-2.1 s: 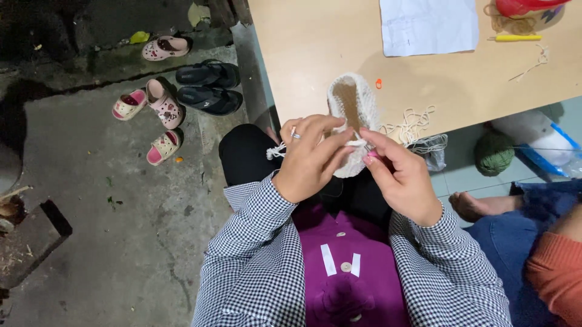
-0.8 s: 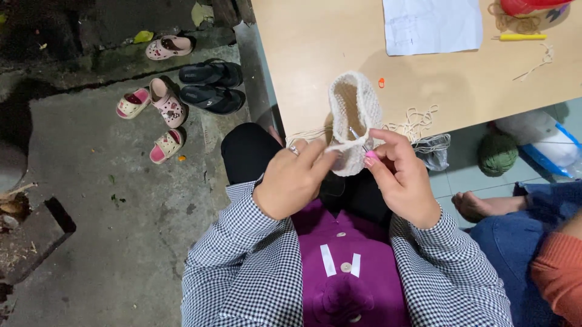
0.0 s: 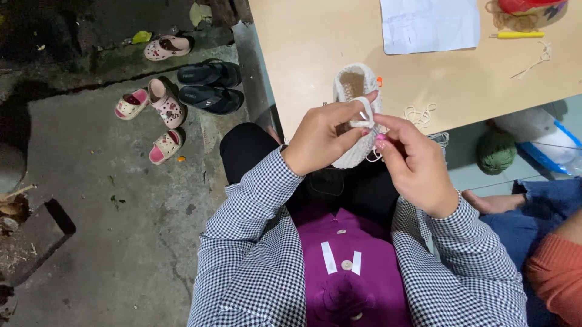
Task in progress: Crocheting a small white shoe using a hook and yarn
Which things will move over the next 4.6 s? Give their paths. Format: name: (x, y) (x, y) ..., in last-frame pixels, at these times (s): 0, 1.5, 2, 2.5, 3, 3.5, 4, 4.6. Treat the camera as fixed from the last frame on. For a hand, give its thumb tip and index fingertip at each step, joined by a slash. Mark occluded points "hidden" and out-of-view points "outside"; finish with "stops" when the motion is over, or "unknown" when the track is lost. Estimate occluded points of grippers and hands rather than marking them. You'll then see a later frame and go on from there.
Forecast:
small white crocheted shoe: (356, 116) (368, 115) (387, 126) (354, 164) (360, 155) (360, 153) (357, 155) (367, 150)
pink-handled crochet hook: (379, 137) (403, 150) (410, 154) (405, 145) (398, 147) (395, 144) (394, 155) (405, 167)
loose white yarn: (416, 118) (411, 129) (420, 124) (394, 167) (394, 168) (393, 167) (394, 170) (411, 151)
left hand: (370, 132)/(371, 104) (371, 138)/(382, 119) (380, 138)/(400, 118) (373, 150)/(373, 148) (379, 155)/(390, 117) (372, 149)/(381, 129) (371, 156)/(382, 138) (375, 158)/(396, 131)
right hand: (382, 142)/(376, 118) (403, 152)/(395, 147) (409, 163)/(403, 142) (397, 154)/(387, 128) (402, 158)/(389, 136) (398, 153)/(385, 132) (399, 166)/(385, 147) (423, 176)/(389, 158)

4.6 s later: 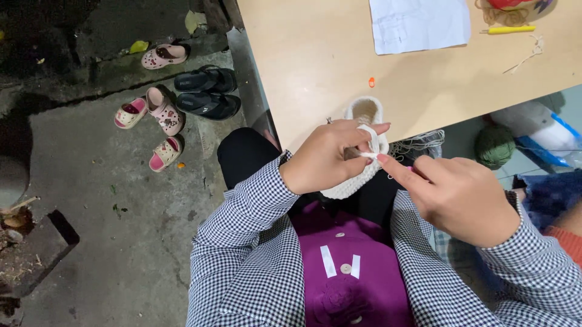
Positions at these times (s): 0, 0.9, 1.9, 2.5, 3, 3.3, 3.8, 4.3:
small white crocheted shoe: (361, 150) (343, 136) (358, 128) (350, 171) (361, 147) (358, 156) (351, 166) (349, 166)
pink-handled crochet hook: (400, 166) (376, 146) (385, 142) (399, 147) (389, 157) (386, 160) (384, 155) (380, 155)
loose white yarn: (405, 150) (417, 142) (385, 160) (390, 170) (393, 173) (414, 140) (361, 132) (413, 142)
left hand: (369, 158)/(389, 130) (372, 147)/(370, 133) (369, 141)/(377, 128) (373, 156)/(390, 128) (378, 161)/(391, 125) (385, 159)/(380, 146) (375, 154)/(371, 142) (360, 135)/(362, 120)
right hand: (419, 175)/(384, 158) (374, 149)/(381, 138) (403, 159)/(381, 139) (398, 154)/(392, 135) (391, 166)/(380, 146) (392, 165)/(384, 145) (383, 159)/(390, 143) (380, 164)/(372, 142)

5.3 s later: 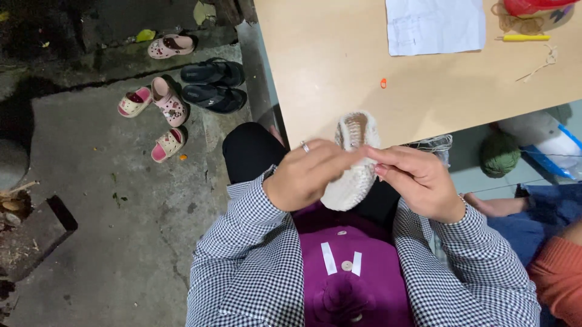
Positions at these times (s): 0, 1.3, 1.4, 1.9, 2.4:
small white crocheted shoe: (353, 165) (351, 175) (351, 176) (352, 186) (351, 189)
pink-handled crochet hook: (379, 165) (383, 170) (385, 171) (391, 176) (395, 177)
loose white yarn: (420, 145) (412, 149) (412, 149) (404, 154) (401, 157)
left hand: (344, 165)/(361, 154) (370, 175)/(361, 162) (370, 176)/(361, 164) (372, 180)/(365, 171) (369, 181)/(375, 169)
right hand: (377, 168)/(362, 150) (381, 173)/(380, 161) (382, 173)/(380, 164) (393, 178)/(389, 171) (398, 181)/(400, 177)

